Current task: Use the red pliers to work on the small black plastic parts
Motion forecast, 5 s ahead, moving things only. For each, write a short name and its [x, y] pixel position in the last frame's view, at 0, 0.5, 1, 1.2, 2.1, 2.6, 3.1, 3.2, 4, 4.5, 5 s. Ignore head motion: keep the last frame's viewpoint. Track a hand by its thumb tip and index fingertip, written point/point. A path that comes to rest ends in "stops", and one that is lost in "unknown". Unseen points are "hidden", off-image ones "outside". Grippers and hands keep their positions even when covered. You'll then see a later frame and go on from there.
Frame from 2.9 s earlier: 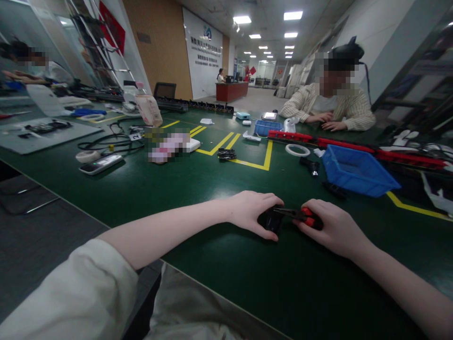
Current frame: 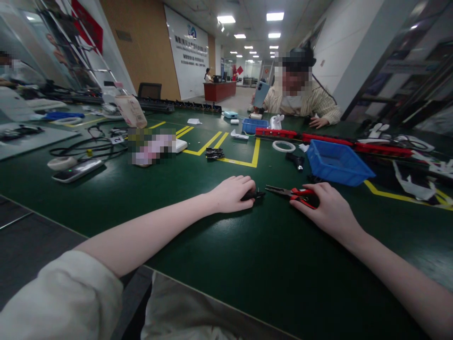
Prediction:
red-handled needle-nose pliers: [294, 195] [292, 197] [290, 198] [290, 199] [289, 202] [289, 204] [289, 201] [289, 201] [289, 202] [290, 202] [290, 206]
left hand: [253, 202]/[252, 195] [259, 207]/[256, 191] [255, 202]/[253, 194] [255, 205]/[253, 195] [256, 207]/[256, 196] [256, 206]/[256, 196] [256, 207]/[255, 197] [256, 207]/[256, 197] [258, 211]/[256, 197] stops
right hand: [291, 201]/[300, 190] [290, 203]/[300, 196] [291, 207]/[294, 193] [289, 209]/[293, 194] [290, 212]/[293, 198] [289, 213]/[291, 200] [289, 211]/[292, 196] [289, 212]/[292, 197] [288, 213]/[291, 200] [290, 212]/[293, 199] [287, 218]/[291, 204]

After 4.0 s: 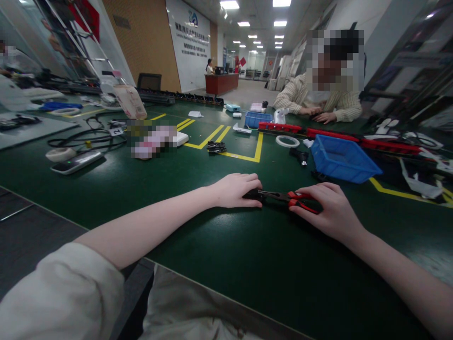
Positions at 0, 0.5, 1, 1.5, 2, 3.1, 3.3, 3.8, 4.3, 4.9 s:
right hand: [291, 209]/[294, 196] [294, 209]/[297, 195] [291, 214]/[294, 200] [291, 213]/[296, 199] [294, 208]/[301, 194] [292, 210]/[299, 197] [293, 211]/[299, 196] [292, 208]/[297, 192] [301, 203]/[299, 195] [307, 214]/[299, 209]

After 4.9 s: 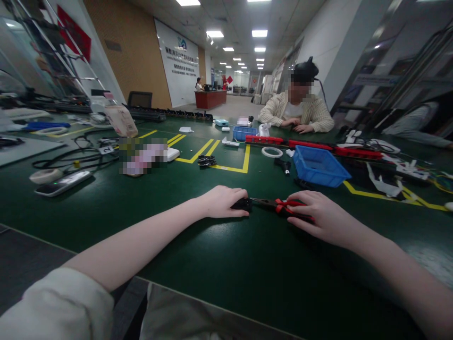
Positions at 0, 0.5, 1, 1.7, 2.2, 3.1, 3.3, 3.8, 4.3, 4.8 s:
red-handled needle-nose pliers: [279, 205] [277, 205] [277, 204] [279, 200] [278, 204] [281, 209] [278, 211] [270, 212] [275, 217] [274, 220]
left hand: [249, 216]/[245, 202] [249, 217]/[245, 203] [250, 216]/[246, 203] [249, 216]/[246, 204] [249, 217]/[246, 203] [298, 222]/[291, 219] [295, 222]/[285, 223] [281, 230]/[282, 225] [282, 241]/[292, 225] [287, 246]/[290, 234]
right hand: [291, 219]/[285, 215] [286, 222]/[283, 209] [279, 214]/[282, 201] [282, 210]/[281, 194] [280, 213]/[283, 200] [286, 215]/[277, 212] [285, 219]/[272, 212] [284, 224]/[269, 212] [290, 225]/[275, 211] [282, 247]/[289, 201]

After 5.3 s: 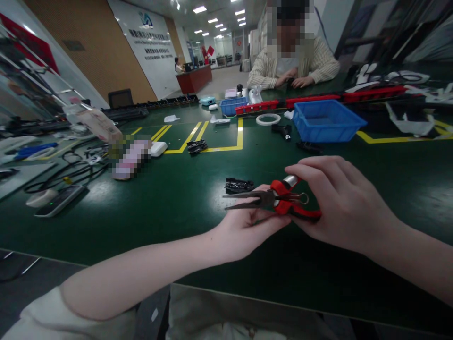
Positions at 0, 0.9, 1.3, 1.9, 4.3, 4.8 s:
red-handled needle-nose pliers: [278, 199] [289, 173] [283, 173] [282, 178] stops
left hand: [290, 219]/[297, 201] [250, 196]/[243, 182] [254, 198]/[243, 186] [254, 197]/[245, 185] unknown
right hand: [293, 202]/[288, 174] [292, 181]/[293, 168] [283, 185]/[287, 167] [281, 192]/[284, 173] stops

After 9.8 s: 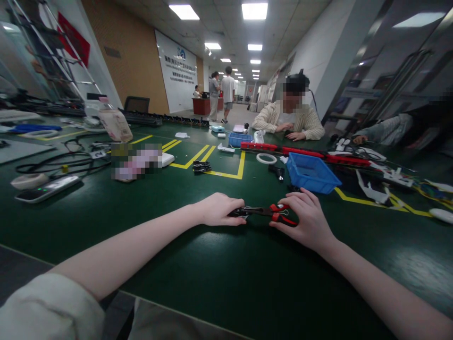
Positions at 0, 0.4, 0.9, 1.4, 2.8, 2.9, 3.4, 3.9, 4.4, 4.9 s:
red-handled needle-nose pliers: [274, 213] [273, 213] [272, 213] [273, 211] [278, 206] [278, 206] [279, 206] [279, 203] [265, 209] [268, 211]
left hand: [245, 224]/[239, 214] [245, 225]/[239, 214] [245, 224]/[241, 211] [247, 222]/[239, 212] [238, 223]/[249, 212] [237, 222]/[250, 214] [236, 214]/[253, 210] [233, 207]/[248, 203] [238, 223]/[248, 207] [238, 239]/[253, 205]
right hand: [272, 224]/[277, 207] [270, 224]/[276, 207] [271, 224]/[277, 209] [272, 224]/[278, 207] [276, 215]/[281, 204] [276, 215]/[280, 203] [282, 217]/[289, 200] [281, 214]/[291, 197] [278, 222]/[277, 212] [271, 222]/[276, 208]

